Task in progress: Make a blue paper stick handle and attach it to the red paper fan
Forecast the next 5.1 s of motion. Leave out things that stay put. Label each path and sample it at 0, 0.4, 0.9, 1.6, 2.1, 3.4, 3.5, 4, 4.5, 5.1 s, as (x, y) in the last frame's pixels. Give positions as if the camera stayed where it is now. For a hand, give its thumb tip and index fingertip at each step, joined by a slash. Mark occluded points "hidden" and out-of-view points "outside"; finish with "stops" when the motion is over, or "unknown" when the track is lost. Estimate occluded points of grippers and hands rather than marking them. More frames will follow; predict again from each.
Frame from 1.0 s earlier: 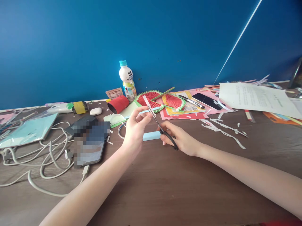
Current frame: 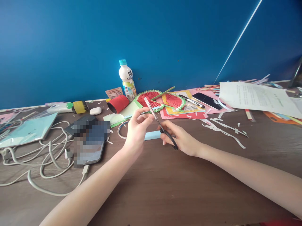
black-handled scissors: (161, 127) (161, 128) (161, 128) (162, 128) (161, 128) (159, 134) stops
white strip of double-sided tape: (149, 107) (149, 107) (149, 107) (149, 107) (148, 108) (145, 117) stops
left hand: (155, 117)/(150, 111) (155, 117)/(150, 111) (155, 117)/(150, 112) (154, 117)/(150, 112) (153, 118)/(149, 112) (141, 107)/(140, 110) stops
right hand: (159, 136)/(160, 133) (158, 137)/(160, 132) (158, 137)/(160, 133) (158, 138)/(161, 133) (159, 137)/(161, 134) (157, 142)/(158, 138) stops

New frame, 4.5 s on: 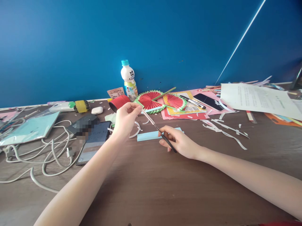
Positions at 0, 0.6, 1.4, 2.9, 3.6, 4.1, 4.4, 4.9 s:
left hand: (143, 107)/(141, 109) (143, 106)/(141, 109) (137, 99)/(135, 102) (148, 108)/(146, 110) (147, 107)/(145, 109) (144, 104)/(145, 108) stops

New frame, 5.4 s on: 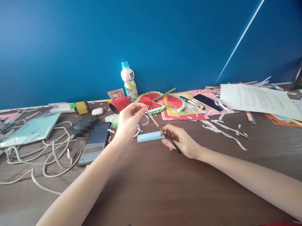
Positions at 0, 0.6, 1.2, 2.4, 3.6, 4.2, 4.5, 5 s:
left hand: (147, 109)/(147, 109) (149, 107)/(148, 109) (143, 103)/(143, 104) (144, 104)/(142, 104) (149, 108)/(147, 107) (149, 109)/(147, 108) (147, 108)/(146, 107) (148, 110)/(144, 105)

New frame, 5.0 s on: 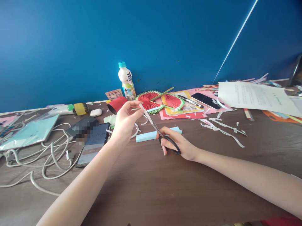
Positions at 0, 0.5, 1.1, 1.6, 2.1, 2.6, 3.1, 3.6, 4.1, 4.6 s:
black-handled scissors: (160, 133) (166, 120) (167, 118) (182, 118) (186, 117) stops
white strip of double-sided tape: (146, 114) (145, 116) (154, 122) (157, 124) (162, 126) (161, 124) (161, 127) (162, 129) (163, 134) (163, 137)
left hand: (145, 110)/(141, 105) (146, 114)/(142, 106) (155, 125)/(154, 113) (158, 128)/(158, 115) (161, 130)/(163, 117) (158, 127)/(160, 134) (160, 131)/(161, 138) (161, 134)/(163, 139) (160, 138)/(162, 144) (160, 142)/(160, 148)
right hand: (160, 140)/(159, 141) (162, 128)/(162, 127) (163, 126)/(165, 121) (184, 121)/(179, 116) (163, 132)/(167, 136) (163, 130)/(165, 135) (164, 132)/(168, 133) (164, 133)/(166, 137) (168, 139)/(167, 143) (169, 142)/(170, 145)

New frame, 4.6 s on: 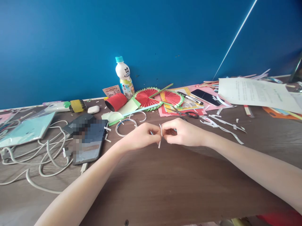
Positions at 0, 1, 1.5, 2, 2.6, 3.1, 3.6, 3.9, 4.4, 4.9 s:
white strip of double-sided tape: (161, 134) (162, 128) (161, 131) (161, 131) (161, 130) (162, 124) (163, 125) (163, 126) (163, 126) (155, 118)
left hand: (158, 139)/(158, 145) (161, 133)/(160, 140) (157, 134)/(159, 142) (155, 130)/(155, 135) (158, 132)/(159, 137) (158, 132)/(159, 139) (155, 123)/(155, 128) (161, 125)/(159, 131) (161, 128)/(161, 133) (156, 121)/(155, 127)
right hand: (168, 139)/(168, 142) (164, 131)/(163, 135) (165, 134)/(164, 138) (165, 134)/(165, 138) (164, 133)/(165, 136) (164, 127)/(166, 131) (165, 127)/(167, 132) (164, 127)/(167, 131) (164, 127)/(167, 130) (195, 115)/(187, 115)

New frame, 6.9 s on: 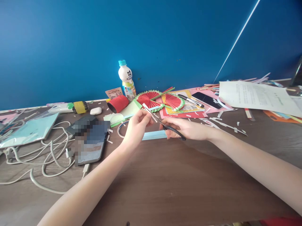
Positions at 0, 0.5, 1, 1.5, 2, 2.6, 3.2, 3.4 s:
left hand: (152, 114)/(151, 119) (157, 116)/(155, 123) (157, 118)/(154, 124) stops
right hand: (164, 135)/(162, 131) (164, 137)/(157, 129) (162, 139)/(157, 129) (162, 135)/(158, 130) (159, 138)/(160, 132) stops

